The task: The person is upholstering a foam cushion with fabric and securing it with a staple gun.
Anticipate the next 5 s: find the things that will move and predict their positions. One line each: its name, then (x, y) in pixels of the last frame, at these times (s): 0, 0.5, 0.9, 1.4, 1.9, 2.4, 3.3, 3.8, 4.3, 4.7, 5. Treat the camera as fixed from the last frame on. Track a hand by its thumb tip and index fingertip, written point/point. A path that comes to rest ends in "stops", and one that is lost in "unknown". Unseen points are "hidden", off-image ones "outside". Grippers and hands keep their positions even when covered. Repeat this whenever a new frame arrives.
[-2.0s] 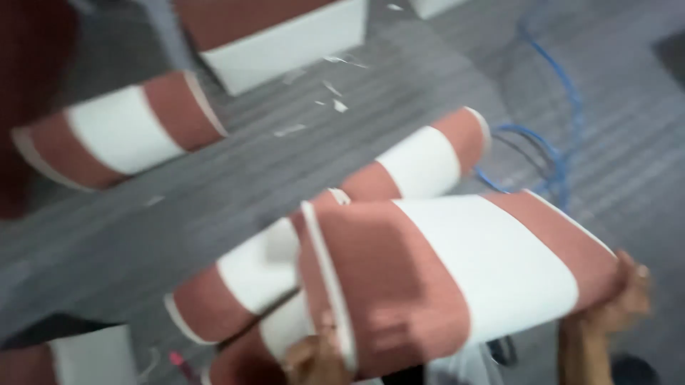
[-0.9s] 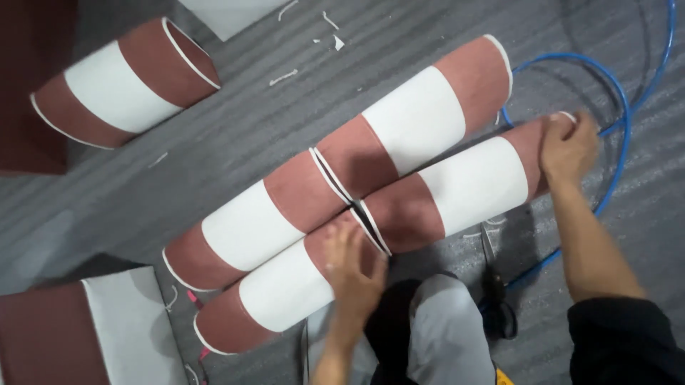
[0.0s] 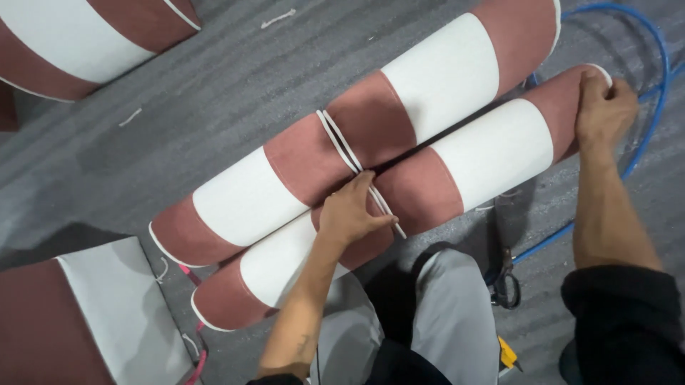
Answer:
red and white striped bolster cushion: (495, 152) (496, 147) (493, 147) (486, 149) (492, 151) (487, 151) (452, 138) stops
left hand: (395, 222)/(372, 173) (396, 217)/(369, 172) (394, 211)/(367, 169) (391, 209)/(365, 164) (379, 185)/(369, 170) (373, 183)/(366, 172) (360, 170)/(364, 169) (163, 294)/(159, 297) (187, 280)/(202, 284) (189, 275)/(203, 282) (189, 277)/(191, 276)
right hand: (593, 84)/(602, 84) (605, 120)/(609, 113) (513, 185)/(498, 157) (497, 189)/(486, 164) (403, 232)/(393, 223) (396, 229)/(388, 223) (368, 233)/(388, 192) (351, 177)/(347, 163) (344, 170)/(338, 157) (344, 169)/(339, 154) (350, 169)/(344, 154)

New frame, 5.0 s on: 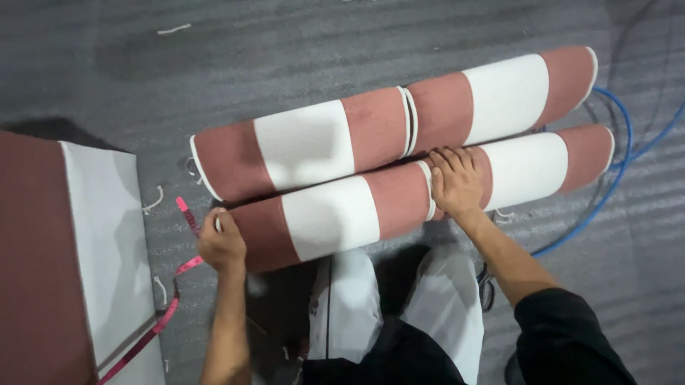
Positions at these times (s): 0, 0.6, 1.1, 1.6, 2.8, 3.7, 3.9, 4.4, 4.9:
red and white striped bolster cushion: (330, 217) (325, 221) (324, 222) (331, 224) (329, 180) stops
red and white striped bolster cushion: (304, 144) (304, 144) (304, 144) (304, 144) (313, 139) (194, 54) (189, 50) (185, 41) outside
left hand: (222, 210)/(219, 209) (218, 221)/(217, 220) (217, 217)/(218, 215) (227, 206)/(210, 199) (228, 110)/(186, 108) (217, 35)/(173, 6) (216, 34)/(172, 6) (215, 39)/(173, 6) (207, 16)/outside
right hand: (434, 167)/(432, 152) (426, 191)/(435, 155) (434, 229)/(428, 179) (440, 223)/(446, 170) (422, 135)/(391, 68) outside outside outside (503, 29)/(500, 38)

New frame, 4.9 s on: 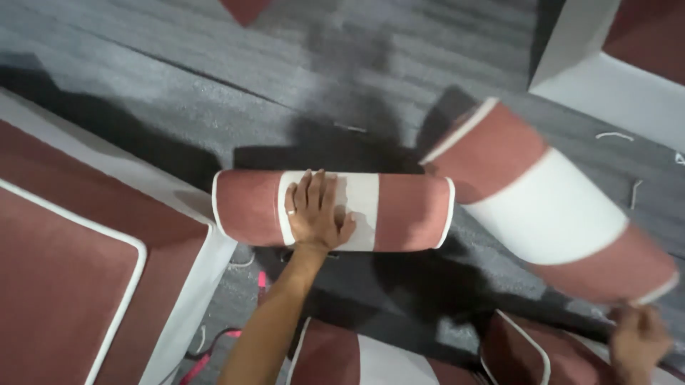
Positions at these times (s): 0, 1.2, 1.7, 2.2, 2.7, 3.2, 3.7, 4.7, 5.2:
red and white striped bolster cushion: (332, 211) (308, 175) (345, 238) (352, 252) (472, 361) stops
red and white striped bolster cushion: (548, 205) (544, 208) (544, 208) (540, 251) (527, 250) (419, 276) (424, 326) (403, 318) (399, 318)
red and white striped bolster cushion: (583, 358) (583, 358) (583, 358) (583, 358) (583, 358) (583, 358) (583, 358) outside outside
left hand: (351, 210)/(332, 176) (303, 185)/(256, 180) (402, 227)/(397, 195) (409, 178)/(388, 158) (487, 228)/(457, 199) (358, 287)/(339, 265) (354, 326)/(325, 311) (339, 302)/(333, 295) (332, 296)/(325, 285)
right hand: (624, 308)/(617, 311) (376, 274)/(388, 251) (384, 285)/(394, 262) (630, 331)/(666, 317) (651, 327)/outside (566, 327)/(561, 324) (552, 382)/(561, 370) outside outside

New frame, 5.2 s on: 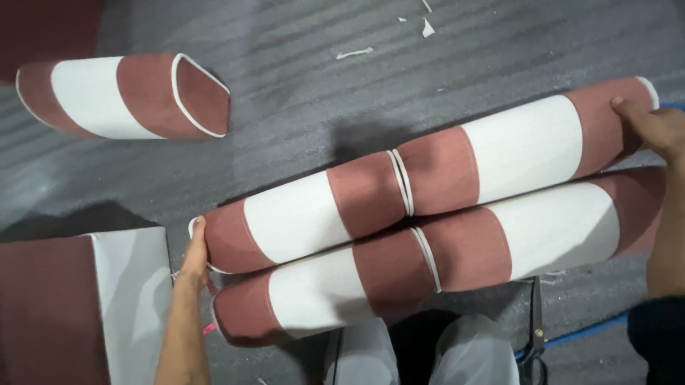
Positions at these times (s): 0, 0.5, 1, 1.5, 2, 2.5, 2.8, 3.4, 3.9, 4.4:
red and white striped bolster cushion: (116, 98) (116, 98) (116, 98) (116, 98) outside outside (146, 117) (272, 107) (328, 199) (331, 187)
red and white striped bolster cushion: (300, 216) (303, 210) (306, 208) (326, 213) stops
red and white striped bolster cushion: (524, 147) (528, 147) (520, 149) (539, 150) stops
left hand: (199, 218)/(211, 224) (324, 189)/(301, 161) (408, 191)/(381, 156) (318, 168)/(294, 152) (206, 206)/(157, 240) (204, 210)/(151, 240) (200, 206)/(150, 237) (138, 212)/(149, 224) (256, 190)/(233, 173) (277, 192)/(233, 167)
right hand: (614, 102)/(639, 125) (445, 157)/(454, 107) (422, 141)/(425, 133) (448, 131)/(445, 121) (127, 120)/(119, 49) (141, 129)/(108, 60) (295, 115)/(267, 55) (382, 70)/(406, 37) (424, 113)/(450, 93) (429, 128)/(454, 108)

